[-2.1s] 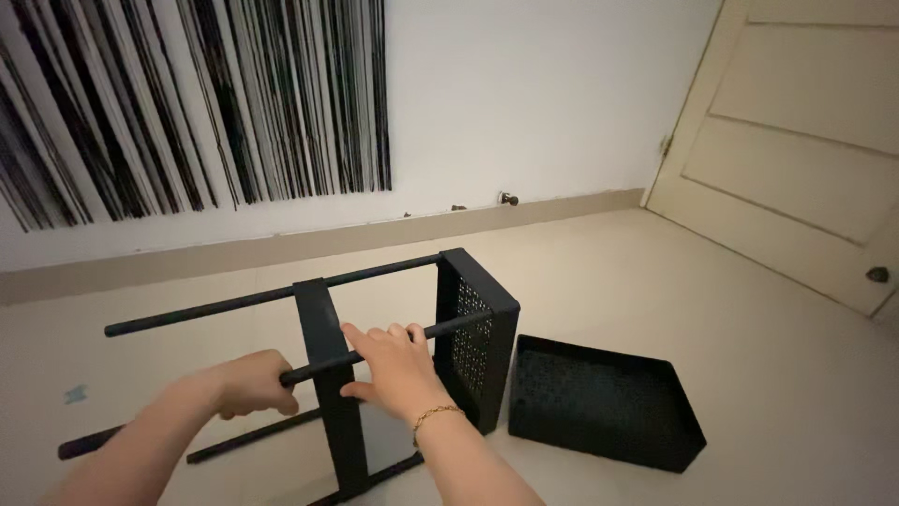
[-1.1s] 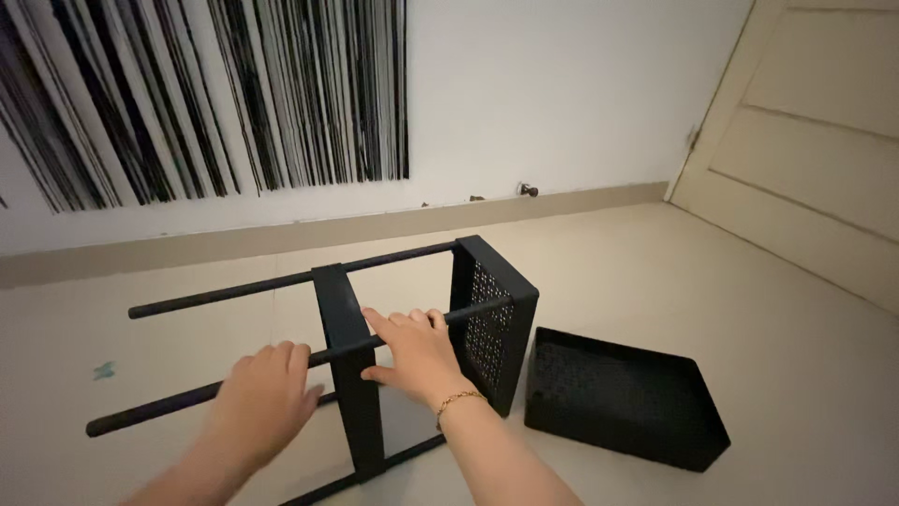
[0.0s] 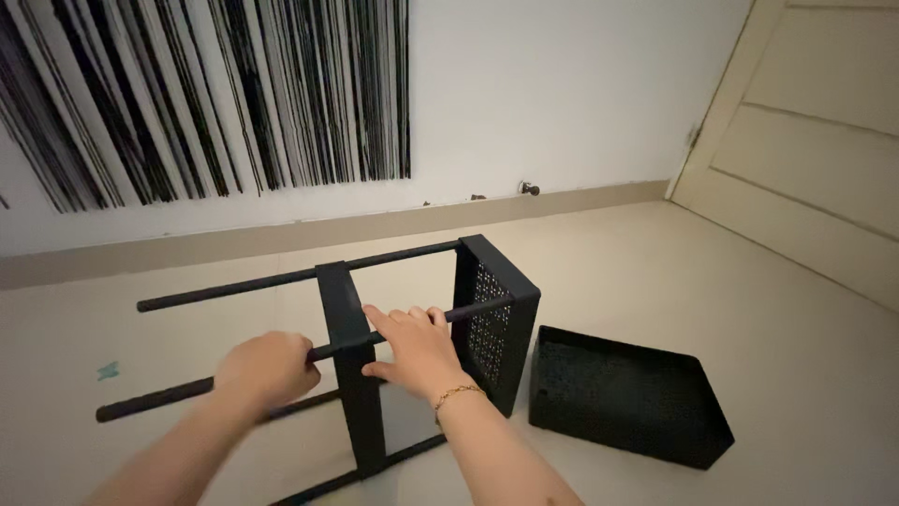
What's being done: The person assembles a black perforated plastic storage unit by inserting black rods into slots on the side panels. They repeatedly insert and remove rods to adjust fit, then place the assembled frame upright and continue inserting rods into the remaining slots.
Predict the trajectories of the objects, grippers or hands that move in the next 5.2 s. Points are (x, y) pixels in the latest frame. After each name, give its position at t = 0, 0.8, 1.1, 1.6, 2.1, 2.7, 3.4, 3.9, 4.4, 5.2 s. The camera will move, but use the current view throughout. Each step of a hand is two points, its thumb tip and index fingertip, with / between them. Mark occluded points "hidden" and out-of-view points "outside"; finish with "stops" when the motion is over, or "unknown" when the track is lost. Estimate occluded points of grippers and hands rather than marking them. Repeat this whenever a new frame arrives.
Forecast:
left hand: (311, 374)/(300, 368) (300, 374)/(290, 372) (310, 377)/(299, 344) (319, 377)/(301, 375) (309, 386)/(299, 356) (316, 394)/(297, 351) (306, 379)/(294, 355) (303, 386)/(287, 386) (304, 377)/(296, 351) (308, 382)/(283, 377)

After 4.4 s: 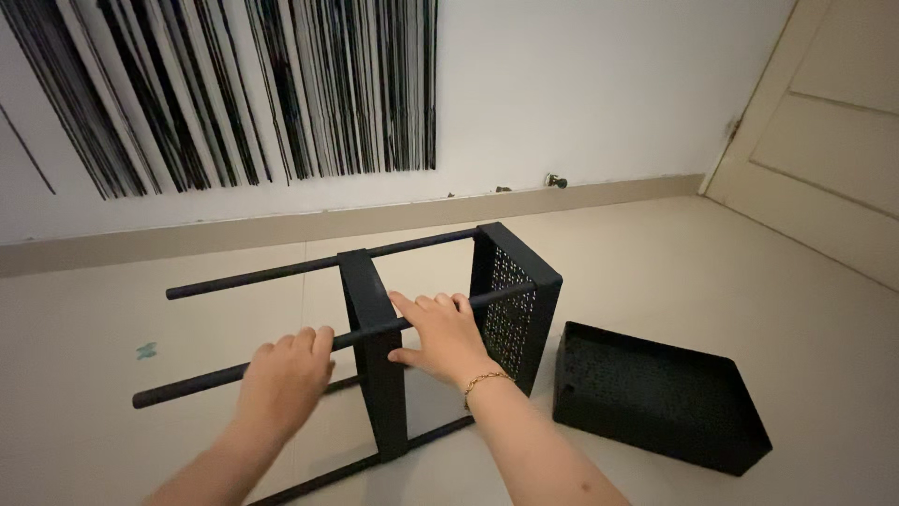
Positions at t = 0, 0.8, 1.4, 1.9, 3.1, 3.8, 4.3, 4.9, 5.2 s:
black rod: (249, 370) (246, 382) (248, 382) (249, 379) (250, 387) (244, 390) (248, 391) (243, 391) (240, 380)
left hand: (330, 365)/(321, 339) (332, 370)/(309, 364) (322, 382)/(318, 343) (342, 375)/(317, 360) (344, 357)/(305, 384) (330, 371)/(311, 378) (338, 382)/(317, 366) (332, 388)/(313, 353) (312, 380)/(301, 377)

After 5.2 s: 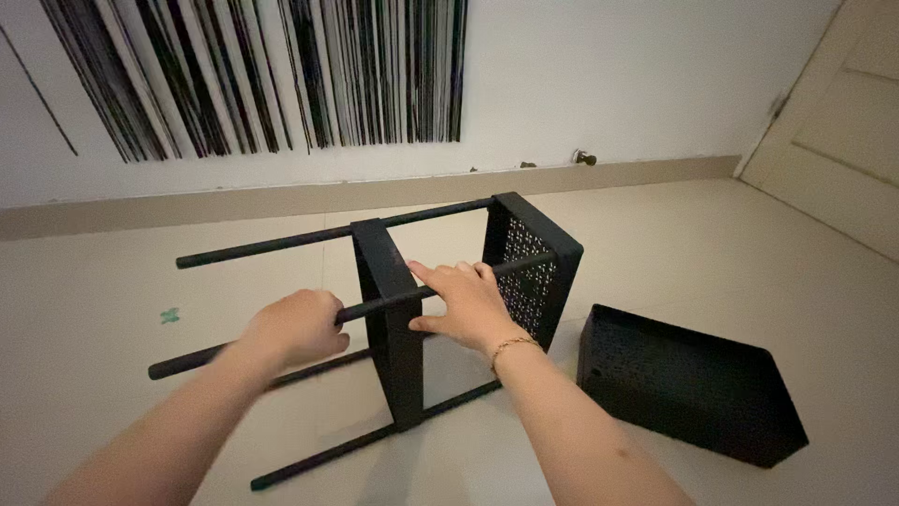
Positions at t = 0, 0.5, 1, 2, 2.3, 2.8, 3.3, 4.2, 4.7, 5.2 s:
black rod: (264, 339) (265, 339) (258, 336) (267, 339) (263, 344) (266, 330) (259, 334) (243, 331) (236, 355) (433, 227)
left hand: (334, 343)/(323, 339) (352, 355)/(329, 310) (343, 326)/(323, 314) (352, 347)/(335, 313) (353, 349)/(329, 342) (350, 339)/(326, 330) (349, 342)/(323, 316) (335, 338)/(307, 335) (312, 350)/(291, 351) (421, 167)/(436, 175)
right hand: (417, 332)/(413, 267) (416, 328)/(411, 263) (412, 325)/(408, 261) (415, 330)/(413, 264) (415, 329)/(409, 264) (413, 330)/(408, 262) (411, 327)/(407, 261) (404, 328)/(401, 261) (408, 334)/(403, 267) (509, 259)/(455, 285)

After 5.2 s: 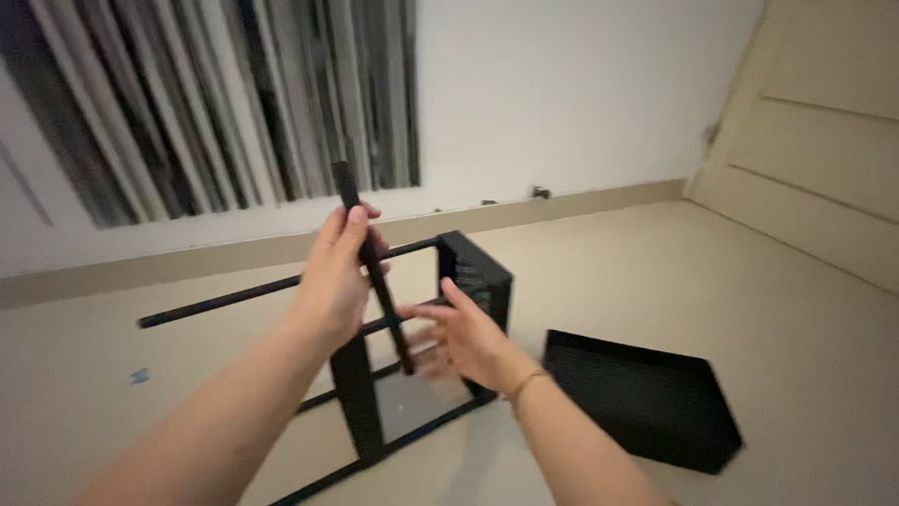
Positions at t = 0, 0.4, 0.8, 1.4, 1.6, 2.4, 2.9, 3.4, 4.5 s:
black plastic rack frame with perforated shelves: (414, 342) (414, 342) (414, 342) (414, 342) (413, 335) (451, 355) (441, 347) (443, 357) (430, 354)
black rod: (374, 267) (586, 326) (619, 390) (615, 350) stops
black rod: (232, 298) (232, 298) (232, 298) (232, 298) (232, 298) (232, 298) (232, 298) (265, 410) (258, 432)
left hand: (356, 215)/(373, 221) (558, 294)/(520, 277) (585, 359)/(560, 358) (393, 262)/(383, 234) (354, 301)/(330, 307) (388, 357)/(387, 345) (381, 420)/(367, 418) (348, 413)/(344, 386) (327, 448)/(321, 408)
right hand: (445, 290)/(402, 318) (662, 367)/(660, 362) (692, 406)/(689, 409) (533, 315)/(534, 299) (413, 322)/(421, 289) (360, 318)/(385, 283) (394, 346)/(398, 336) (394, 411)/(395, 408) (383, 408)/(393, 397)

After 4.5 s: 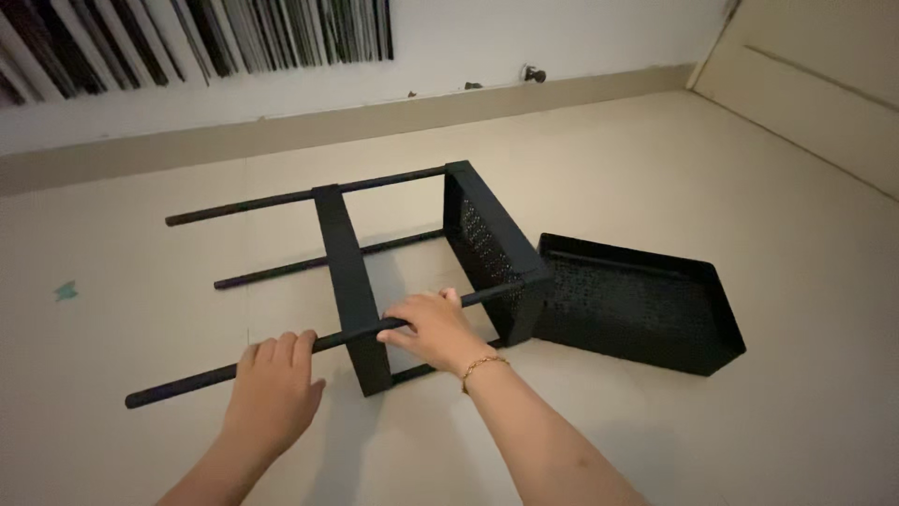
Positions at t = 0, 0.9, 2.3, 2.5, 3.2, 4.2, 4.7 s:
left hand: (320, 379)/(309, 341) (322, 368)/(312, 370) (333, 371)/(312, 360) (328, 382)/(308, 337) (337, 377)/(320, 324) (295, 369)/(299, 357) (309, 365)/(313, 350)

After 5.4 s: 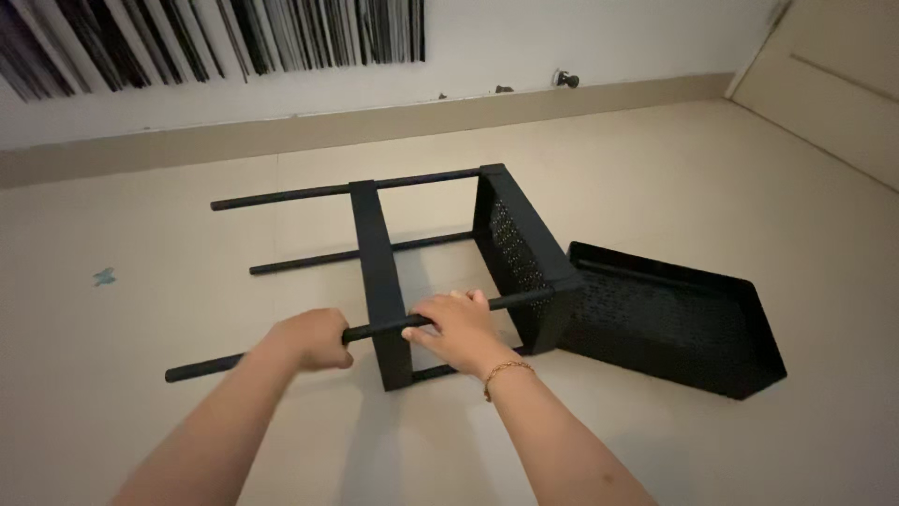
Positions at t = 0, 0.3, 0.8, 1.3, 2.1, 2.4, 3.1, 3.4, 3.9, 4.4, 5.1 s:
left hand: (343, 364)/(336, 354) (355, 363)/(346, 308) (355, 368)/(347, 356) (348, 368)/(337, 365) (346, 362)/(334, 323) (340, 355)/(335, 332) (334, 345)/(332, 338) (359, 369)/(334, 327) (359, 357)/(338, 344) (341, 348)/(334, 339) (349, 364)/(343, 352)
right hand: (408, 337)/(417, 322) (411, 334)/(418, 319) (403, 341)/(413, 326) (400, 351)/(418, 334) (414, 357)/(419, 328) (411, 352)/(412, 318) (412, 351)/(413, 321) (419, 354)/(419, 323) (415, 353)/(417, 324) (419, 348)/(419, 324) (424, 351)/(422, 329)

